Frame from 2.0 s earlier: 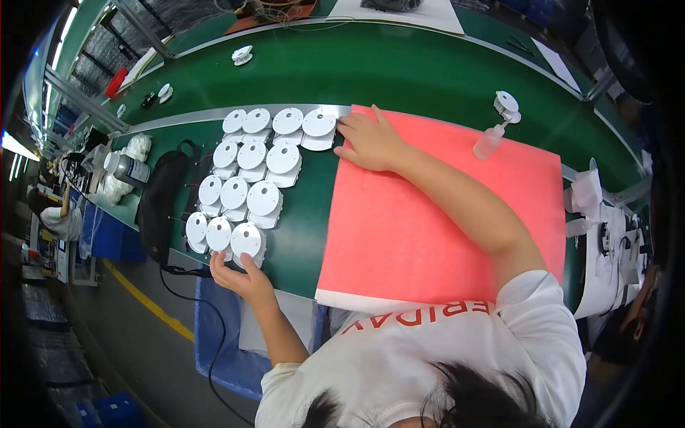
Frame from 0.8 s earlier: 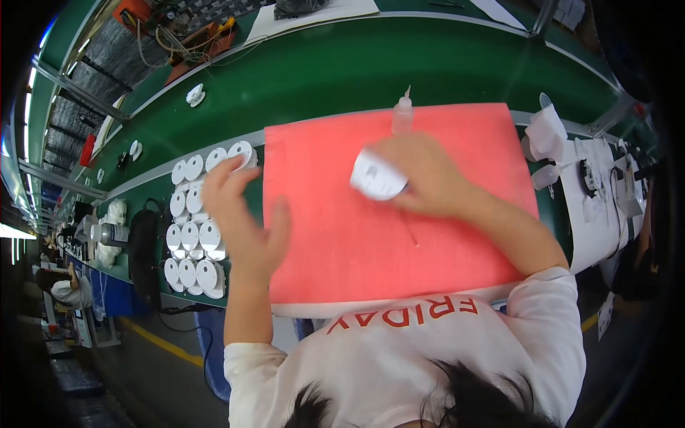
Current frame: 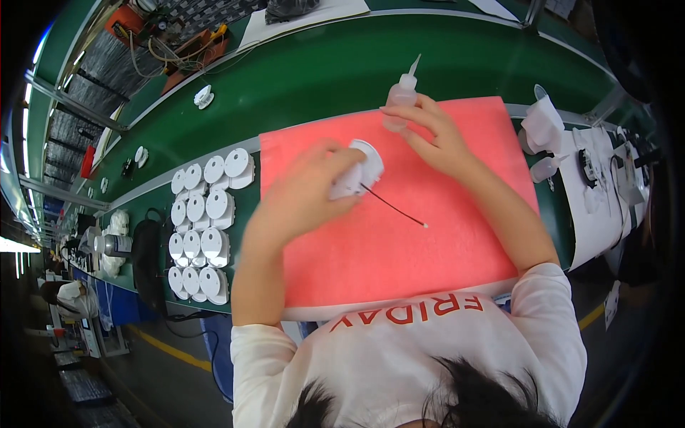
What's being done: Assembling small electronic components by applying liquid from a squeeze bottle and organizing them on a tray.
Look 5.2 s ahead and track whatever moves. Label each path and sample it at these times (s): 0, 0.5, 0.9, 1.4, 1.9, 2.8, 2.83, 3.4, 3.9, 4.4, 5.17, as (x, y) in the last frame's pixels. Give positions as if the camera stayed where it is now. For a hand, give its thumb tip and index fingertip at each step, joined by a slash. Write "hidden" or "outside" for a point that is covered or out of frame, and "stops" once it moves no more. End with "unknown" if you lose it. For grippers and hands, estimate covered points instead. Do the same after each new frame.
translucent squeeze bottle: (400, 102) (477, 80) (536, 105) (471, 148) (449, 154) (446, 184) (445, 183) (444, 191) (443, 187) (447, 187) (402, 87)
white plastic component with wire: (359, 170) (324, 91) (349, 107) (380, 126) (376, 125) (359, 111) (359, 110) (343, 97) (351, 107) (329, 97) (350, 65)
left hand: (355, 200)/(363, 162) (299, 104)/(316, 66) (333, 123)/(337, 92) (393, 180)/(364, 116) (391, 181)/(361, 118) (381, 165)/(351, 115) (380, 161)/(351, 115) (322, 101)/(365, 117) (319, 105)/(379, 123) (309, 114)/(363, 109) (365, 78)/(340, 63)
right hand: (410, 133)/(390, 111) (446, 96)/(468, 44) (541, 112)/(540, 73) (454, 221)/(480, 118) (428, 209)/(451, 123) (430, 220)/(440, 166) (429, 220)/(440, 166) (420, 223)/(454, 188) (420, 216)/(452, 181) (426, 193)/(453, 178) (403, 107)/(413, 65)

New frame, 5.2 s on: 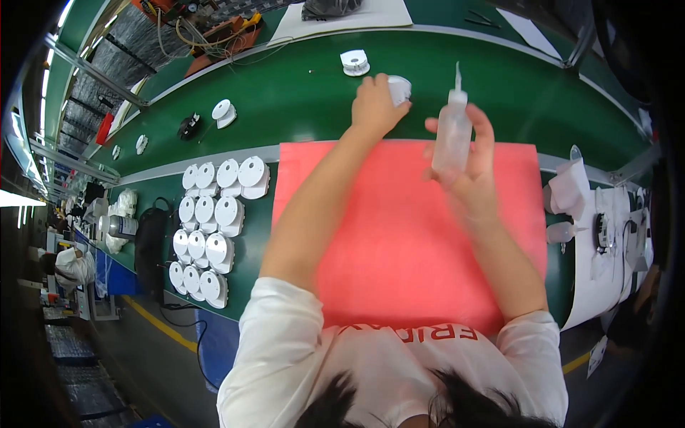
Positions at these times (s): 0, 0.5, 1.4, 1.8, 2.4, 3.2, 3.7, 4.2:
translucent squeeze bottle: (453, 136) (435, 156) (431, 143) (432, 148) stops
white plastic component with wire: (397, 91) (505, 129) stops
white plastic component with wire: (354, 63) (354, 63) (252, 196) (258, 223) (260, 224) (252, 216) (249, 218) (246, 221)
white plastic component with wire: (224, 113) (224, 113) (224, 113) (224, 113) (224, 113) (224, 113) (224, 113) (337, 92)
left hand: (407, 101)/(384, 79) (354, 65)/(361, 56) (229, 199)/(228, 183) (240, 222)/(238, 218) (233, 221)/(233, 222) (265, 214)/(239, 202) (304, 115)/(286, 100) (322, 95)/(323, 94)
right hand: (449, 161)/(469, 111) (423, 174)/(437, 151) (423, 153)/(432, 118) (424, 154)/(436, 120) (421, 157)/(429, 124) (418, 163)/(423, 128) (422, 163)/(431, 125) (422, 165)/(429, 125)

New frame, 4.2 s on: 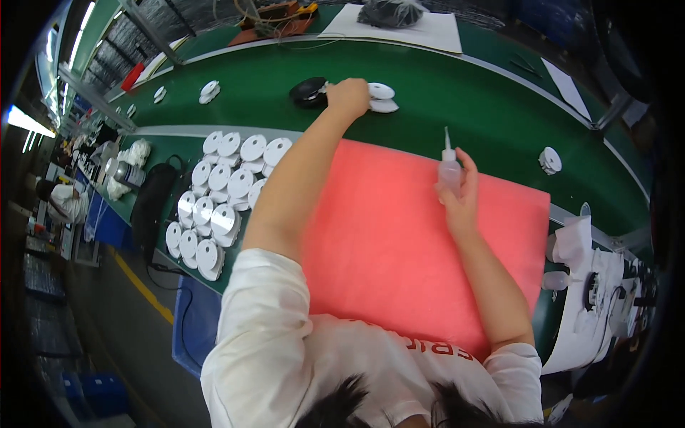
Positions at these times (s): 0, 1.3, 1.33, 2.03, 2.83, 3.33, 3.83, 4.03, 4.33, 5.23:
white plastic component with wire: (381, 97) (244, 245) (243, 245) (247, 235) stops
left hand: (359, 98)/(360, 97) (229, 241)/(223, 235) (234, 243)/(224, 235) (266, 247)/(236, 222) (289, 213)/(263, 185) (327, 176)/(306, 144) (336, 168)/(311, 138) unknown
right hand: (441, 186)/(456, 151) (452, 176)/(462, 150) (452, 176)/(462, 150) (454, 175)/(462, 149) (450, 177)/(461, 150) (451, 178)/(459, 151) (451, 176)/(460, 150) (452, 177)/(459, 151) (453, 178)/(459, 151) (457, 182)/(466, 154)

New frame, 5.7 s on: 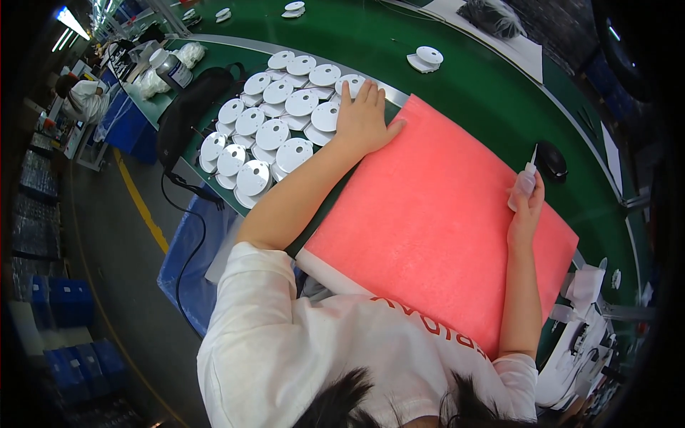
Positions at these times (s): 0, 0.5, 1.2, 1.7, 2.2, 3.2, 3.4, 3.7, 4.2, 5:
white plastic component with wire: (425, 59) (425, 59) (425, 59) (425, 59) (487, 97) (506, 112) (513, 117) (501, 87) (291, 74) (260, 199)
left hand: (401, 122)/(380, 89) (301, 192)/(269, 145) (256, 189)/(224, 160) (331, 143)/(297, 92) (480, 86)/(462, 76) (485, 84)/(485, 96) (491, 90)/(491, 102) (475, 68)/(477, 78) (250, 59)/(266, 66) (244, 203)/(252, 194)
right hand: (518, 190)/(530, 170) (521, 189)/(530, 169) (519, 184)/(529, 167) (511, 190)/(526, 169) (513, 187)/(522, 170) (501, 185)/(521, 165) (500, 185)/(522, 164) (504, 185)/(527, 167) (520, 182)/(540, 166) (524, 181)/(540, 165)

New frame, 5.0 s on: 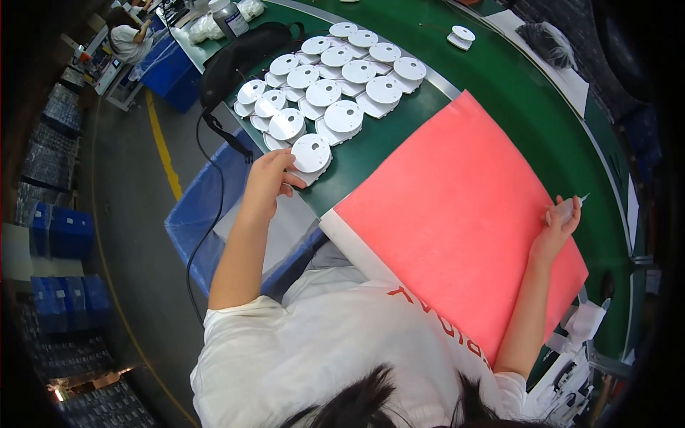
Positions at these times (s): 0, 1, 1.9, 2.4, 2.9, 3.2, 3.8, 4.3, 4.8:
translucent squeeze bottle: (562, 212) (563, 212) (555, 219) (591, 246) (619, 302) (601, 295) (595, 292) stops
white plastic component with wire: (310, 157) (310, 149) (320, 143) stops
white plastic component with wire: (461, 37) (461, 37) (498, 71) (532, 93) (572, 208) (563, 222) (563, 226) (563, 225) (563, 216)
left hand: (291, 158)/(298, 153) (302, 145)/(289, 128) (497, 65)/(493, 73) (533, 67)/(530, 79) (553, 225)/(580, 193) (538, 244)/(576, 221) (536, 246)/(574, 224) (537, 243)/(575, 223) (537, 239)/(571, 220)
right hand: (557, 207)/(574, 196) (555, 209)/(569, 199) (527, 217)/(558, 216) (568, 236)/(592, 231) (611, 297)/(628, 285) (573, 301)/(613, 280) (572, 286)/(606, 273) (566, 296)/(606, 270) (569, 291)/(606, 272)

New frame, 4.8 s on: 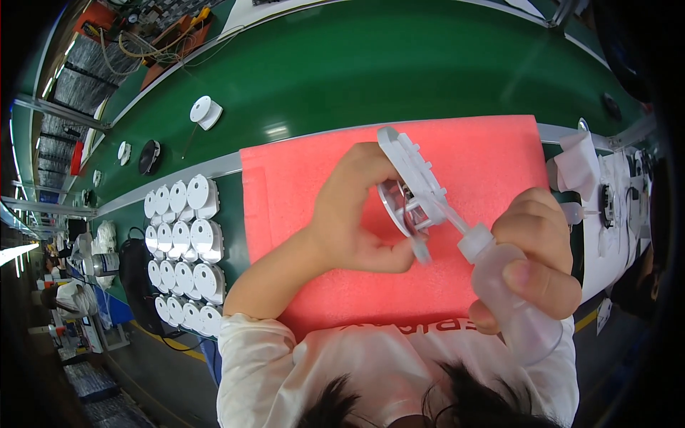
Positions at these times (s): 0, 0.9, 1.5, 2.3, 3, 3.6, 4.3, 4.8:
translucent squeeze bottle: (512, 296) (500, 303) (495, 301) (506, 295) (451, 130) (457, 121) (461, 117) (461, 117)
white plastic component with wire: (411, 184) (394, 174) (387, 179) (350, 161) (385, 84) stops
white plastic component with wire: (205, 112) (205, 112) (205, 112) (205, 112) (205, 112) (252, 116) (209, 218) (206, 213)
left hand: (409, 234)/(423, 179) (347, 142)/(385, 150) (336, 137)/(409, 148) (302, 128)/(374, 121) (364, 56)/(346, 52) (308, 72)/(308, 79) (215, 193)/(230, 202) (221, 199)/(231, 197)
right hand: (460, 327)/(517, 269) (454, 335)/(510, 293) (454, 324)/(500, 293) (456, 299)/(503, 274) (452, 120)/(432, 124) (459, 107)/(437, 109) (464, 102)/(440, 103) (465, 102)/(441, 103)

